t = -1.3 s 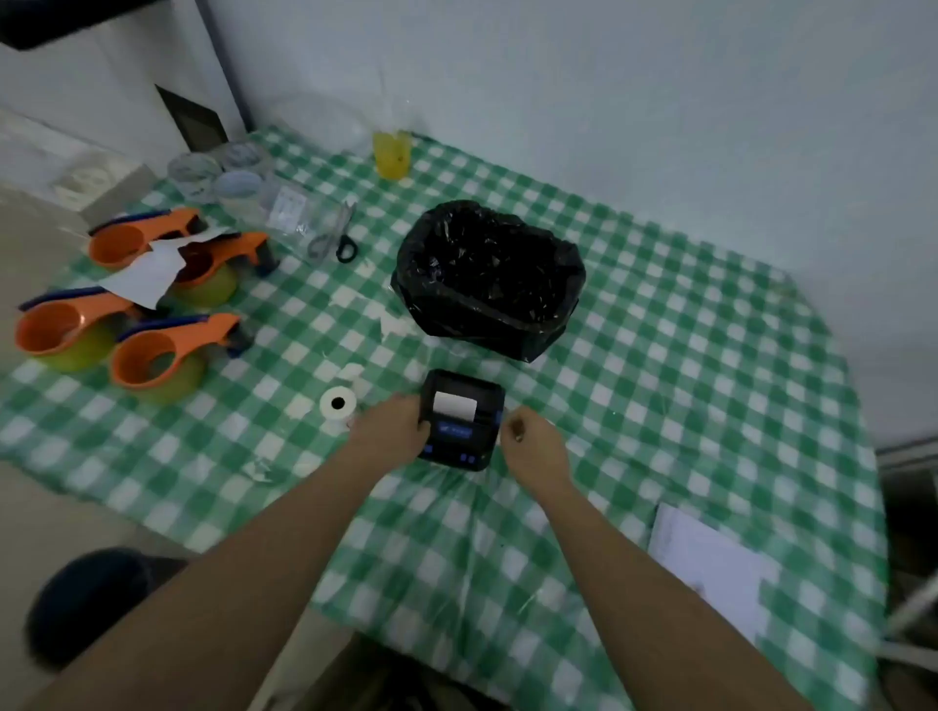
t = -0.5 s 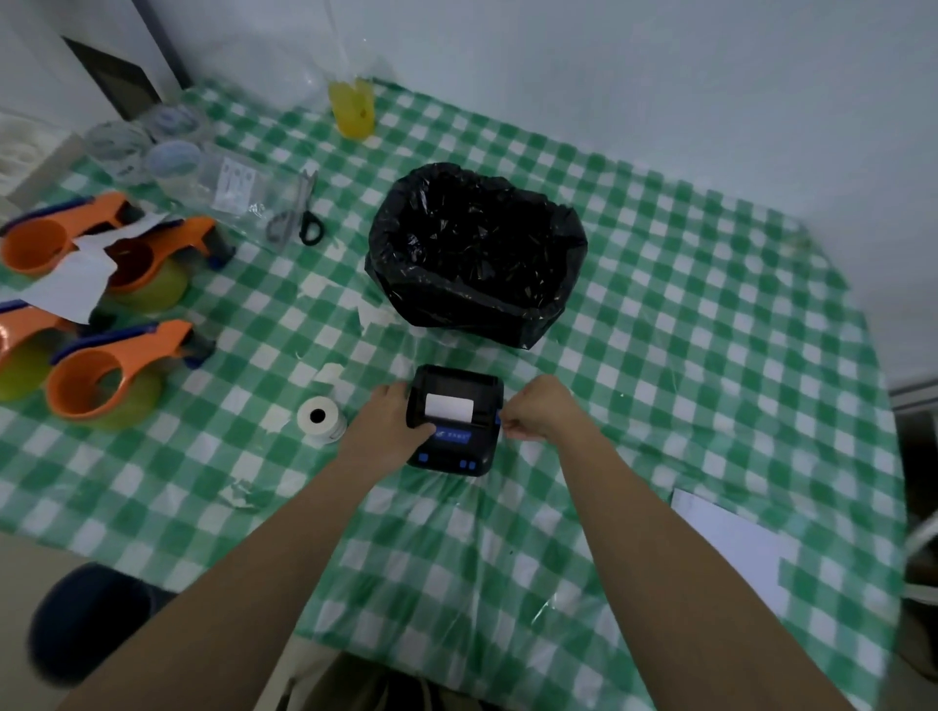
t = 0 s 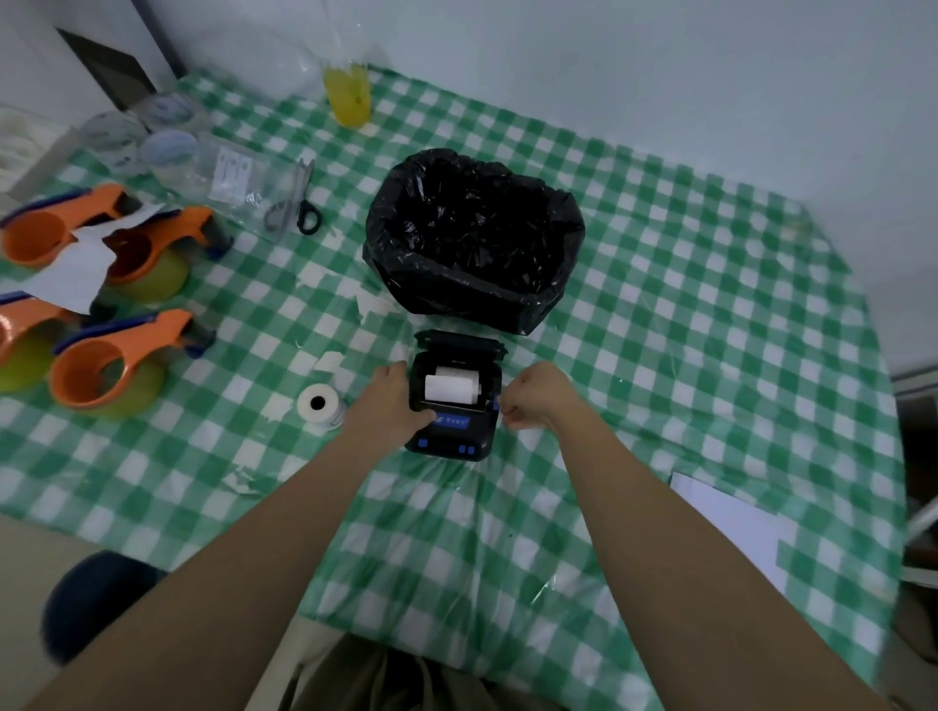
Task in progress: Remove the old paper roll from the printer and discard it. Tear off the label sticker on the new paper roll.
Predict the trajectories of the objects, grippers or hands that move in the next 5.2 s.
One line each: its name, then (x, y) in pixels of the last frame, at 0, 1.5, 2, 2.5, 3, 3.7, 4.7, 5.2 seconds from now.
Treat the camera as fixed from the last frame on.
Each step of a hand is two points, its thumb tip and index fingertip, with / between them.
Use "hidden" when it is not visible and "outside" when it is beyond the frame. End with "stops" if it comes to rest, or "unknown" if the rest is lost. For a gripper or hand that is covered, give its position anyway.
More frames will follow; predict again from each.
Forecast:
nearly used-up paper roll: (451, 386) (467, 209) (464, 208) (438, 218) (438, 218) (438, 218) hidden hidden
full white paper roll: (319, 405) (319, 405) (319, 405) (319, 398) (372, 333) (416, 269) (440, 218) (442, 235)
red-bordered label sticker: hidden hidden hidden hidden (390, 324) (446, 251) (476, 229) (476, 252)
left hand: (435, 413)/(407, 370) (440, 209)/(438, 210) (378, 219)/(377, 211) (343, 431)/(331, 371) (375, 324)/(378, 295) (426, 267)/(429, 215) (451, 261)/(487, 173) (443, 267)/(485, 190)
right hand: (508, 409)/(507, 413) (479, 242)/(486, 214) (476, 229)/(510, 198) (385, 357)/(386, 348) (417, 318)/(405, 301) (473, 245)/(467, 228) (489, 210)/(475, 192) (481, 238)/(483, 220)

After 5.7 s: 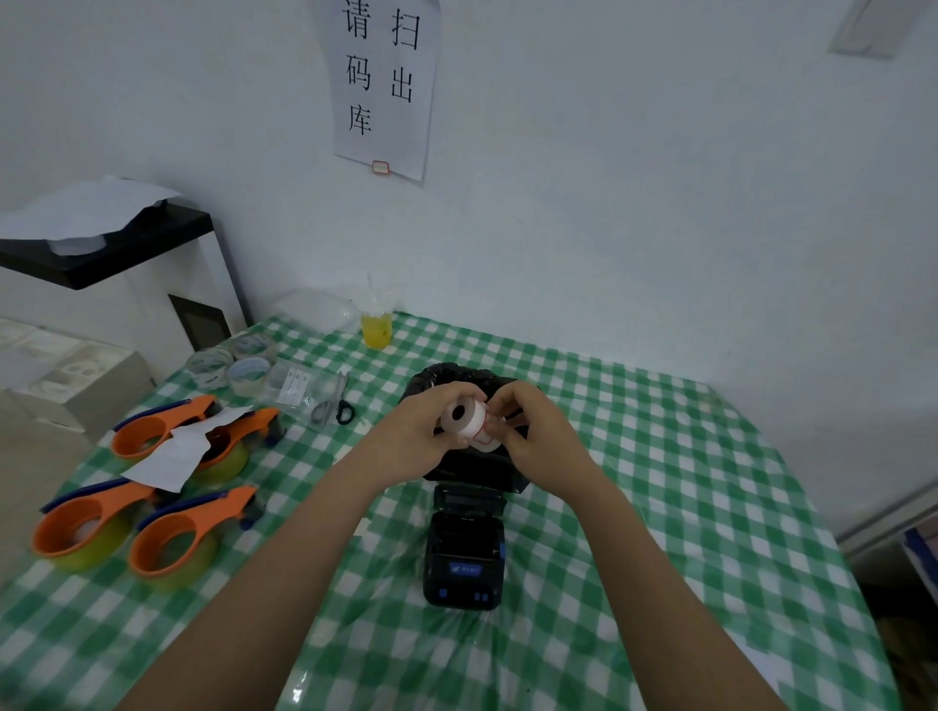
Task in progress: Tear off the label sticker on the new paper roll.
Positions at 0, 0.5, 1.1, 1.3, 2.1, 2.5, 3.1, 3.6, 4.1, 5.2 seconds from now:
full white paper roll: (473, 422) (469, 421) (478, 422) (480, 418) (476, 417) (481, 420) (486, 418) (477, 422) (422, 415) (428, 391)
red-bordered label sticker: (485, 431) (483, 428) (491, 426) (491, 421) (482, 415) (487, 413) (491, 408) (510, 408) (482, 400) (476, 399)
left hand: (466, 440)/(489, 397) (467, 440)/(486, 399) (476, 440)/(490, 397) (474, 437)/(487, 392) (468, 432)/(476, 390) (473, 432)/(479, 391) (479, 424)/(481, 390) (472, 426)/(471, 396) (424, 429)/(416, 408) (430, 412)/(426, 393)
right hand: (488, 422)/(488, 412) (486, 420)/(482, 410) (503, 405)/(492, 408) (504, 402)/(491, 400) (492, 395)/(487, 398) (503, 396)/(493, 404) (515, 397)/(506, 399) (528, 402)/(517, 404) (488, 393)/(485, 400) (483, 389)/(473, 385)

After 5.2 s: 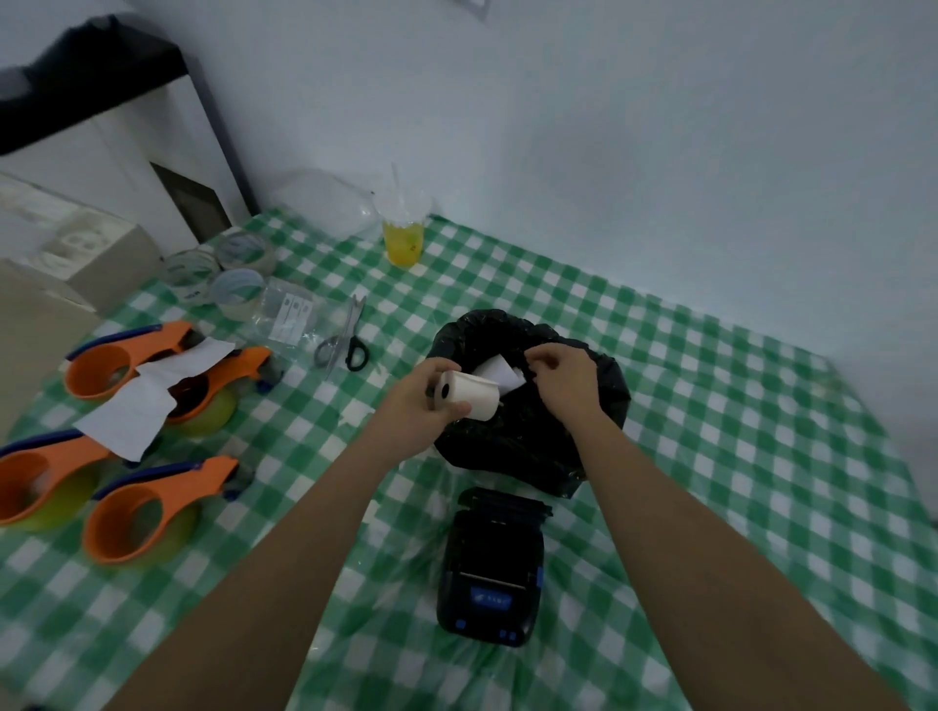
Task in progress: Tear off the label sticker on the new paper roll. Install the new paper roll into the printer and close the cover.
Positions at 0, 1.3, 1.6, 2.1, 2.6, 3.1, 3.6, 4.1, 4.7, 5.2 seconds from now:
full white paper roll: (467, 394) (509, 580) (503, 594) (504, 564) (495, 555) (494, 550) (496, 551) (497, 553) (491, 570) (483, 578)
red-bordered label sticker: (528, 367) (493, 406) stops
left hand: (466, 403)/(462, 370) (515, 627)/(529, 533) (499, 633)/(511, 522) (464, 519)/(465, 483) (464, 507)/(472, 485) (464, 510)/(474, 487) (463, 511)/(477, 480) (458, 527)/(486, 493) (446, 552)/(470, 525) (441, 567)/(463, 540)
right hand: (541, 361)/(527, 353) (537, 609)/(535, 564) (510, 627)/(511, 565) (501, 592)/(519, 550) (491, 574)/(499, 542) (503, 564)/(503, 537) (501, 569)/(503, 571) (503, 580)/(500, 578) (500, 592)/(502, 586) (499, 585)/(500, 578)

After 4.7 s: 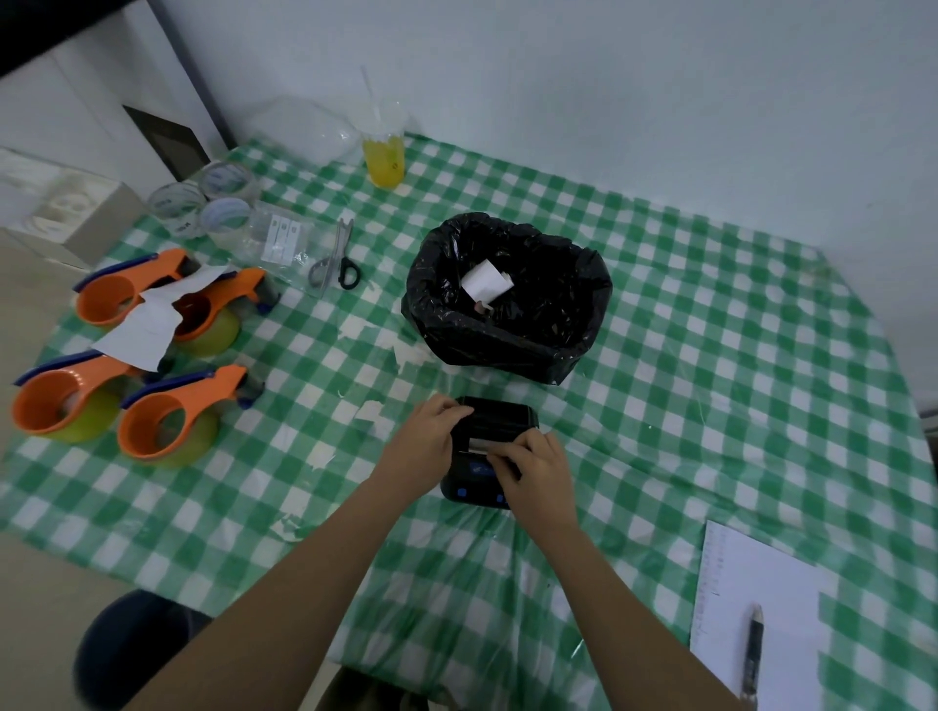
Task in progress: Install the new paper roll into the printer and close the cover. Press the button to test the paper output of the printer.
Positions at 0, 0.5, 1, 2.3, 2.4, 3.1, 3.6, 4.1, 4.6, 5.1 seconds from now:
left hand: (443, 427)/(464, 407) (440, 443)/(459, 422) (468, 432)/(459, 426) (461, 493)/(458, 436) (460, 490)/(453, 434) (458, 488)/(454, 438) stops
right hand: (495, 461)/(497, 457) (493, 455)/(494, 450) (512, 443)/(538, 448) (532, 489)/(532, 465) (533, 489)/(532, 463) (527, 502)/(538, 465) (526, 502)/(534, 467) (526, 505)/(532, 467) stops

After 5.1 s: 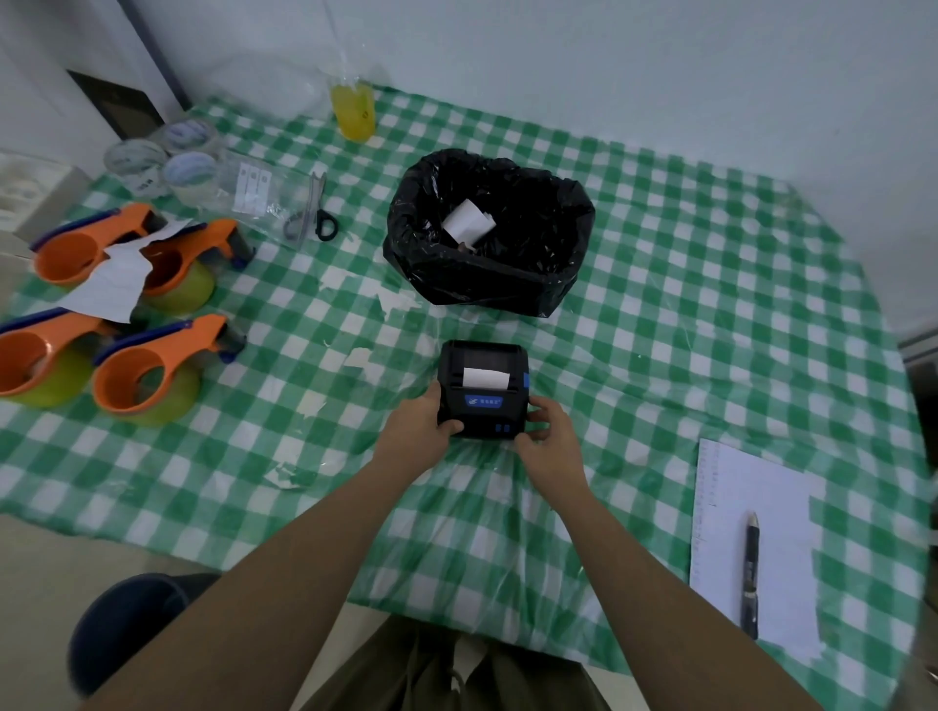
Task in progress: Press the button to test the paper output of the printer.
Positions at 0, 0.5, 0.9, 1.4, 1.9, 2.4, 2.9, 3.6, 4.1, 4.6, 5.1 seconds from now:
left hand: (459, 421)/(448, 382) (457, 420)/(443, 379) (456, 420)/(442, 385) (460, 429)/(455, 386) (437, 406)/(430, 375) (440, 403)/(435, 373) (438, 411)/(430, 377) (438, 404)/(429, 370) (425, 392)/(424, 354) (415, 381)/(418, 338) (416, 373)/(421, 334)
right hand: (519, 436)/(528, 397) (518, 438)/(527, 398) (516, 436)/(527, 396) (511, 431)/(527, 394) (510, 424)/(528, 396) (512, 423)/(529, 396) (511, 425)/(528, 401) (514, 419)/(532, 394) (520, 399)/(529, 380) (529, 387)/(534, 370) (534, 381)/(537, 366)

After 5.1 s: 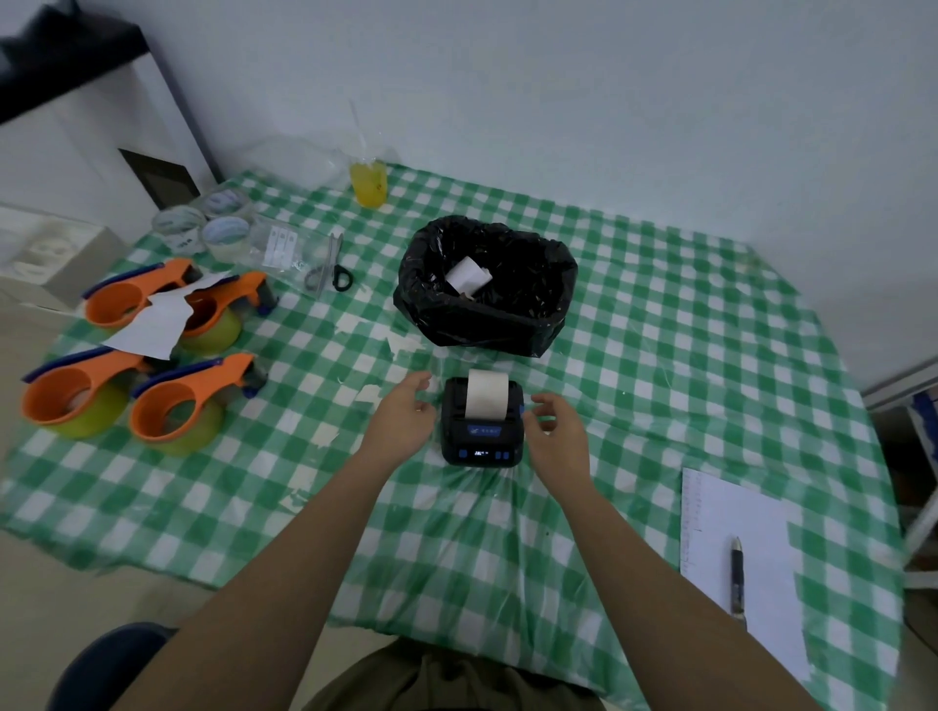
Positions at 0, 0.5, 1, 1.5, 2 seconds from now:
left hand: (425, 401)/(429, 369) (430, 404)/(430, 373) (439, 402)/(438, 370) stops

